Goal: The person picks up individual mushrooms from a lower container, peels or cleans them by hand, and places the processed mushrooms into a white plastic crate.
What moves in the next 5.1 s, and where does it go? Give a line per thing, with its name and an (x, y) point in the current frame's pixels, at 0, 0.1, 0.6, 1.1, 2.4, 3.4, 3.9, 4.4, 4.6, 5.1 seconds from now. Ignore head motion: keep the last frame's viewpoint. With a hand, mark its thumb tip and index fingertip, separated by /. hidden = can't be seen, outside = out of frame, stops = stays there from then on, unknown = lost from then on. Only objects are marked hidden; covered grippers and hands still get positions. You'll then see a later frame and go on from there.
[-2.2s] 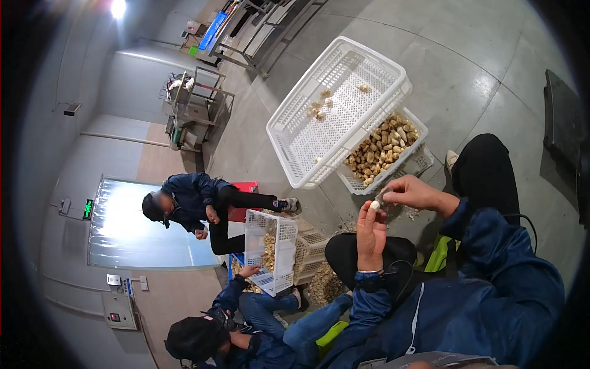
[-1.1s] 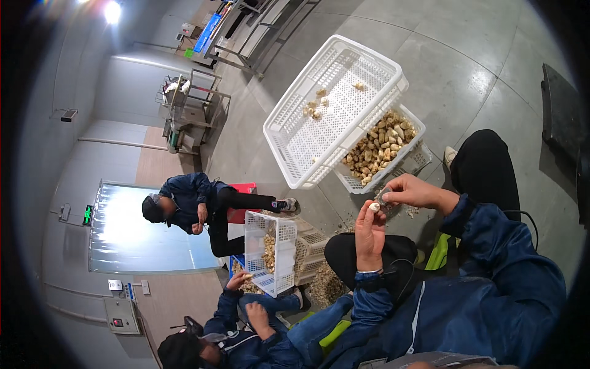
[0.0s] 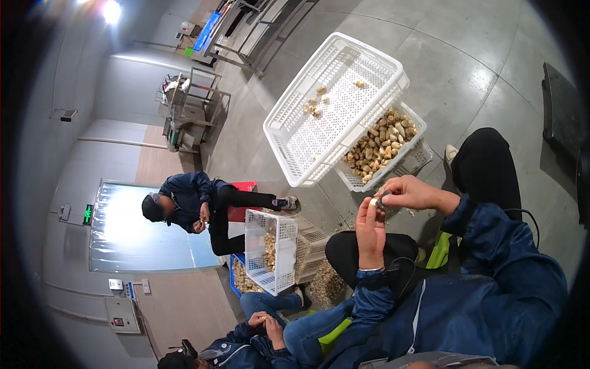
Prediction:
small metal peeling blade: (381, 200) (383, 194) (382, 194) (385, 187) (387, 175) (386, 188) (385, 187) (384, 193) stops
small pale mushroom: (373, 203) (376, 202) (375, 202) (376, 198) (377, 175) (377, 196) stops
left hand: (368, 206)/(369, 197) (370, 208)/(371, 200) (368, 208)/(372, 200) (367, 200)/(375, 193) (372, 175)/(374, 165) (374, 202)/(374, 192) (372, 202)/(371, 191) (370, 205)/(372, 195) stops
right hand: (386, 199)/(384, 200) (387, 197)/(387, 200) (386, 198)/(386, 199) (391, 183)/(395, 186) (392, 179)/(391, 176) (391, 189)/(386, 190) (388, 186)/(381, 188) (388, 192)/(386, 197) stops

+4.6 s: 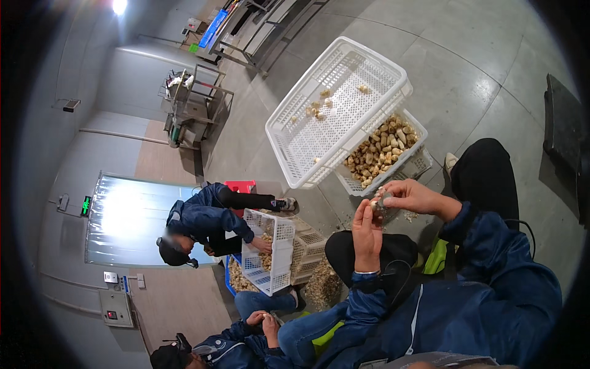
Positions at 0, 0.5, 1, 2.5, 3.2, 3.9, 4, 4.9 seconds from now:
small metal peeling blade: (381, 201) (381, 202) (382, 199) (387, 185) (387, 182) (387, 188) (383, 194) (385, 193)
small pale mushroom: (373, 204) (373, 204) (377, 204) (320, 129) stops
plump tan mushroom: hidden hidden hidden hidden (379, 155) (373, 202) stops
left hand: (367, 208)/(369, 199) (366, 207)/(372, 201) (371, 208)/(373, 199) (355, 141)/(360, 137) (370, 155)/(376, 149) (379, 204)/(376, 199) stops
right hand: (386, 200)/(383, 202) (386, 201)/(383, 201) (386, 200)/(383, 199) (389, 187)/(396, 194) (390, 183)/(394, 187) (391, 191)/(389, 193) stops

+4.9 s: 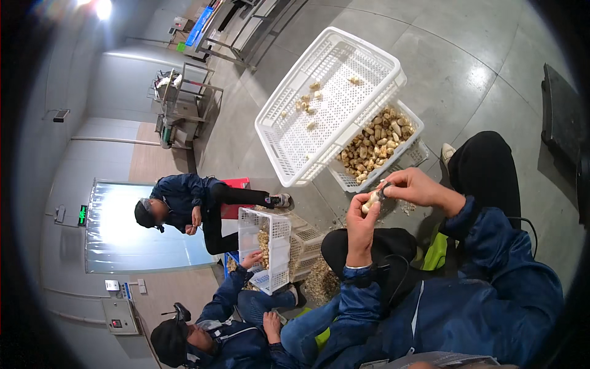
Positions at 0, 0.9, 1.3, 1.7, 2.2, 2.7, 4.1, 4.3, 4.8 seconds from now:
small metal peeling blade: (382, 191) (385, 190) (380, 196) (384, 188) (382, 194) (379, 196) (384, 198) (383, 202) (382, 207)
left hand: (376, 203)/(372, 197) (373, 212)/(370, 205) (370, 203)/(365, 189) (365, 203)/(369, 192) (368, 199)/(376, 192) (363, 201)/(370, 195) (364, 143)/(363, 141) (357, 163)/(354, 161) (358, 174)/(352, 169)
right hand: (388, 189)/(386, 192) (388, 194)/(383, 196) (385, 194)/(381, 191) (388, 192)/(385, 193) (386, 191)/(388, 195) (387, 196)/(383, 194) (387, 202)/(391, 200) (386, 206)/(389, 202) (385, 212)/(390, 210)

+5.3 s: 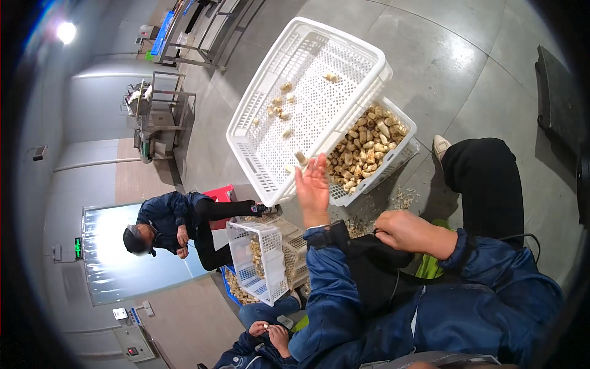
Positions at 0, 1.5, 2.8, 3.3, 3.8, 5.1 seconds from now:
small metal peeling blade: (375, 231) (374, 217) (371, 225) (370, 229) (380, 209) (378, 212)
plump tan mushroom: (301, 159) (309, 126) stops
cream oval mushroom: hidden (362, 226) (362, 229) (362, 234) (373, 229) (262, 156)
left hand: (299, 166)/(314, 158) (362, 230)/(360, 217) (360, 233)/(362, 217) (351, 231)/(357, 217) (362, 224)/(365, 212) (367, 148)/(370, 142)
right hand: (380, 237)/(386, 232) (381, 222)/(374, 218) (378, 227)/(374, 222) (379, 230)/(375, 226) (387, 213)/(380, 210) (381, 218)/(380, 210)

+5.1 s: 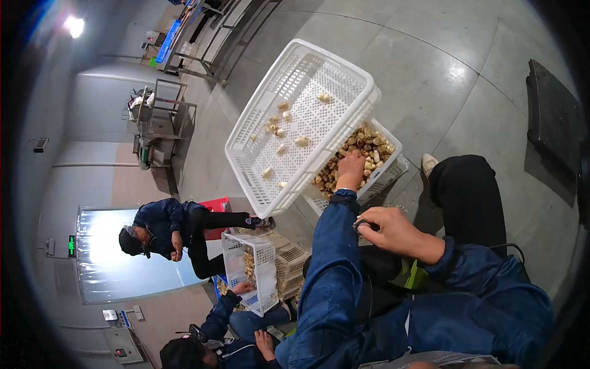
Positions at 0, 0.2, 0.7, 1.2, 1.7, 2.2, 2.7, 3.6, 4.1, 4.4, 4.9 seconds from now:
small metal peeling blade: (360, 224) (359, 223) (356, 220) (356, 237) (353, 234) (354, 225) (354, 226) (355, 232) (356, 225) (357, 223) (358, 234)
small pale mushroom: hidden hidden (347, 221) (349, 231) (347, 225) (346, 226) (347, 227) (349, 233) (350, 226) stops
left hand: (357, 166)/(359, 161) (353, 163)/(349, 156) (344, 227)/(342, 222) (342, 240)/(343, 232) (337, 238)/(338, 230) (337, 237)/(341, 227) stops
right hand: (362, 229)/(362, 222) (363, 229)/(366, 225) (361, 224)/(359, 217) (362, 238)/(357, 236) (360, 236)/(357, 230) (361, 226)/(360, 224) (361, 228)/(359, 226) (361, 237)/(358, 231) (361, 228)/(359, 225) (362, 228)/(360, 225) (363, 237)/(360, 233)

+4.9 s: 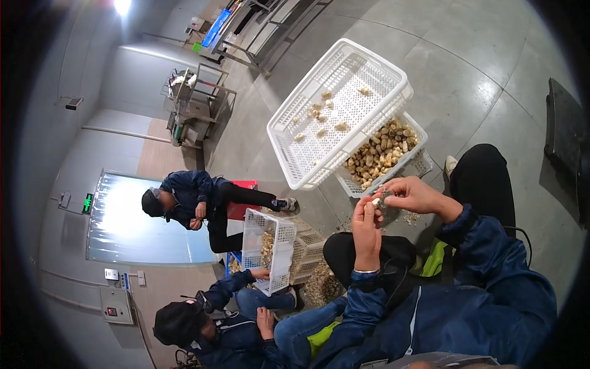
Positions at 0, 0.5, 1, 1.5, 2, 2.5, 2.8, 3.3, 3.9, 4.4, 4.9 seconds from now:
small metal peeling blade: (383, 198) (386, 197) (385, 194) (384, 192) (387, 182) (382, 192) (383, 195) (381, 199) (379, 204) (380, 197) (382, 196)
small pale mushroom: (376, 203) (375, 208) (308, 147) (298, 115) stops
slender pale mushroom: hidden hidden hidden (398, 158) (373, 182) (371, 203) (372, 206) (370, 209) (369, 212) (372, 206) (372, 208)
left hand: (367, 203)/(371, 195) (372, 208)/(369, 195) (308, 155)/(314, 150) (400, 160)/(397, 154) (371, 183)/(371, 176) (372, 202)/(371, 203) (374, 205)/(372, 204) (368, 210)/(367, 210) (371, 209)/(370, 200) (367, 210)/(371, 201) (362, 210)/(368, 200)
right hand: (388, 200)/(385, 199) (391, 201)/(387, 198) (389, 197)/(393, 196) (388, 196)/(386, 191) (395, 184)/(396, 181) (387, 194)/(387, 194) (388, 196)/(381, 195) stops

